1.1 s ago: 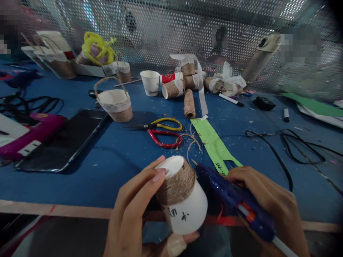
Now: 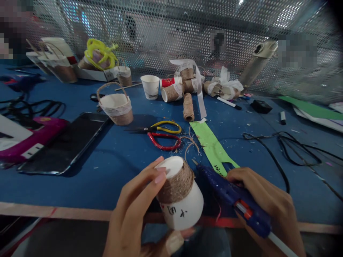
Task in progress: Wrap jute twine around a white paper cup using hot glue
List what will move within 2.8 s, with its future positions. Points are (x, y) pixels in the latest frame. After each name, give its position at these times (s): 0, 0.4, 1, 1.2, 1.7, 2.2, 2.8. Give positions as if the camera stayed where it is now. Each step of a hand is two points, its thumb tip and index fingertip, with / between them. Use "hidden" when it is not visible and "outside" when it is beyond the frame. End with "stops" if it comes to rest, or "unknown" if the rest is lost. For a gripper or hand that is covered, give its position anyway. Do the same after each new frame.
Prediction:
twine-wrapped white paper cup: (179, 193) (180, 192) (181, 191) (184, 193) (186, 201) (187, 201) (183, 202)
dark blue hot glue gun: (236, 199) (260, 195) (226, 197) (228, 199) (232, 199) (233, 198) (241, 191)
left hand: (179, 217)/(163, 177) (183, 214)/(175, 183) (184, 216)/(177, 178) (187, 220)/(176, 177) (191, 239)/(176, 182) (197, 237)/(175, 179) (190, 237)/(167, 173)
right hand: (232, 188)/(228, 186) (231, 178)/(227, 179) (205, 185)/(201, 179) (209, 184)/(202, 180) (205, 178)/(202, 179) (206, 176)/(205, 182) (219, 170)/(216, 174)

